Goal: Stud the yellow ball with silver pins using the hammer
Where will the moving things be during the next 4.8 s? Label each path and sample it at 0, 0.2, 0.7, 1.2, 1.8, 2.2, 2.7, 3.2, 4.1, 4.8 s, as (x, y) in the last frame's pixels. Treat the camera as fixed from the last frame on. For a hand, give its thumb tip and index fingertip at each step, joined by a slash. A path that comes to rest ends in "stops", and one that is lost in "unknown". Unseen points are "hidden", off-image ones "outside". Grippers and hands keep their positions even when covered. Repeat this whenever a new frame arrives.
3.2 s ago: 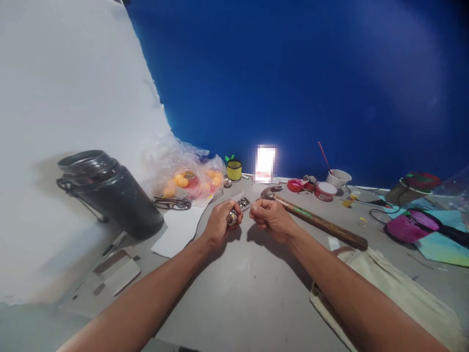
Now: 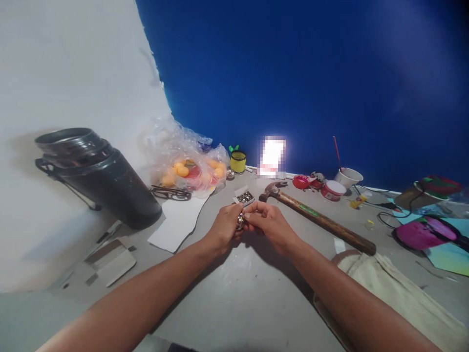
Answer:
left hand: (246, 206)/(246, 219) (246, 202)/(249, 217) (243, 203)/(245, 217) (246, 201)/(246, 218) (246, 202)/(246, 219) (245, 202)/(247, 224) (247, 203)/(248, 226) (247, 213)/(242, 224) (245, 201)/(246, 220) (250, 206)/(251, 199)
right hand: (243, 218)/(246, 219) (244, 216)/(244, 215) (243, 216)/(242, 218) (242, 216)/(245, 222) (241, 216)/(249, 229) (241, 216)/(250, 230) (241, 221)/(251, 232) (247, 224)/(247, 227) (248, 211)/(250, 216) (242, 224)/(239, 207)

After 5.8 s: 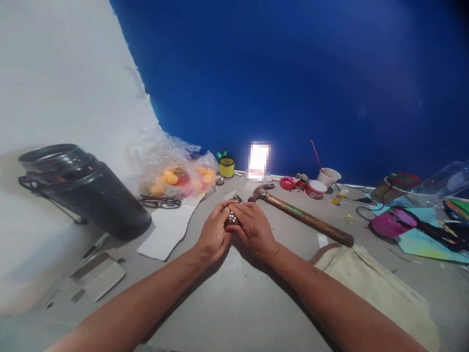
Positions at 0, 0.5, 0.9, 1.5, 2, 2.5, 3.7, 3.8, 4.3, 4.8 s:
yellow ball studded with silver pins: (232, 218) (232, 214) (235, 211) (239, 212) (239, 209) (238, 210) (239, 209) (239, 208) (240, 203) (241, 212)
left hand: (236, 208)/(235, 202) (236, 207)/(236, 200) (233, 200)/(238, 197) (239, 207)/(240, 199) (236, 206)/(238, 202) (240, 207)/(235, 204) (234, 203)/(234, 203) (235, 205)/(234, 204) (228, 198)/(231, 203) (228, 207)/(235, 211)
right hand: (227, 224)/(224, 211) (228, 222)/(226, 213) (232, 222)/(232, 209) (234, 221)/(233, 206) (237, 219)/(236, 203) (237, 219)/(236, 206) (237, 215)/(235, 202) (238, 216)/(235, 202) (240, 213)/(234, 204) (246, 219)/(235, 208)

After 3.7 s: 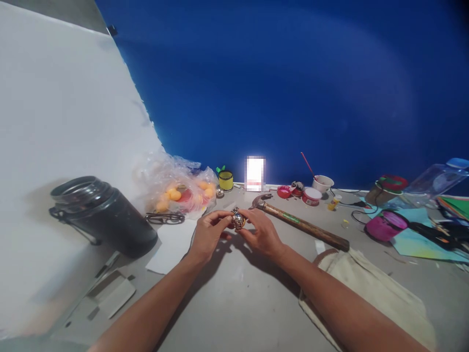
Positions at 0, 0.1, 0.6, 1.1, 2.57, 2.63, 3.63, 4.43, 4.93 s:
right hand: (237, 227)/(235, 214) (238, 228)/(235, 215) (239, 225)/(234, 217) (247, 230)/(235, 220) (240, 215)/(242, 223) (240, 213)/(242, 222) (243, 211)/(242, 221) (245, 213)/(242, 220) (241, 216)/(241, 220)

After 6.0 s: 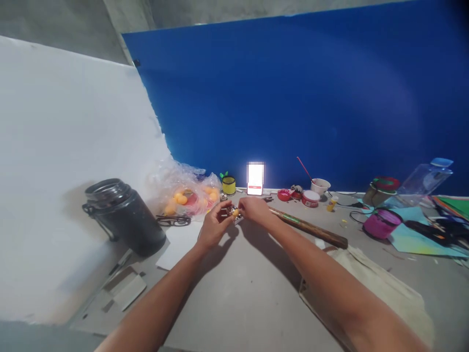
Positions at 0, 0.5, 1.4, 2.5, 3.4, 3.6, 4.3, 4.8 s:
yellow ball studded with silver pins: (234, 213) (228, 212) (228, 213) (214, 218) (223, 225) (224, 228) (228, 228) (228, 230)
left hand: (237, 215)/(233, 203) (234, 217)/(230, 204) (225, 211)/(227, 205) (218, 211)/(218, 212) (223, 208)/(228, 222) (224, 208)/(228, 221) (228, 210)/(230, 223) (228, 210)/(230, 224)
right hand: (240, 210)/(240, 210) (236, 216)/(237, 215) (237, 211)/(237, 211) (233, 207)/(231, 208) (236, 226)/(239, 227) (233, 227)/(235, 228) stops

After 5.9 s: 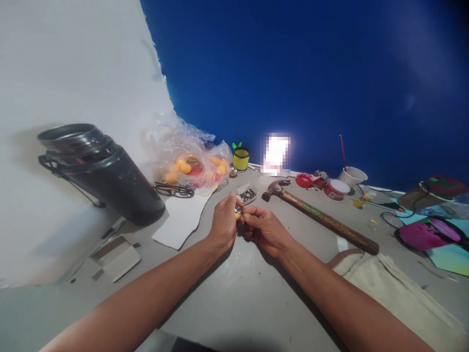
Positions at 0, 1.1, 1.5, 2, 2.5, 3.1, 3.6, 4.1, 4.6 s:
yellow ball studded with silver pins: (238, 212) (237, 214) (237, 213) (232, 207) (228, 204) (227, 205) (234, 207) (236, 202) (238, 202)
claw hammer with wooden handle: (316, 213) (316, 213) (316, 213) (319, 210) (292, 203) (288, 208) (293, 200) stops
left hand: (236, 192)/(241, 207) (234, 197)/(238, 207) (236, 193)/(241, 205) (231, 192)/(235, 199) (227, 192)/(231, 194) (228, 189)/(227, 197) (228, 179)/(238, 200) (242, 190)/(241, 194) (239, 191)/(246, 192)
right hand: (242, 216)/(245, 217) (238, 215)/(247, 218) (266, 197)/(269, 200) (286, 195)/(290, 195) (269, 199)/(268, 200) (267, 204)/(260, 201) (276, 195)/(277, 199) (276, 194)/(277, 195) (275, 195)/(274, 189)

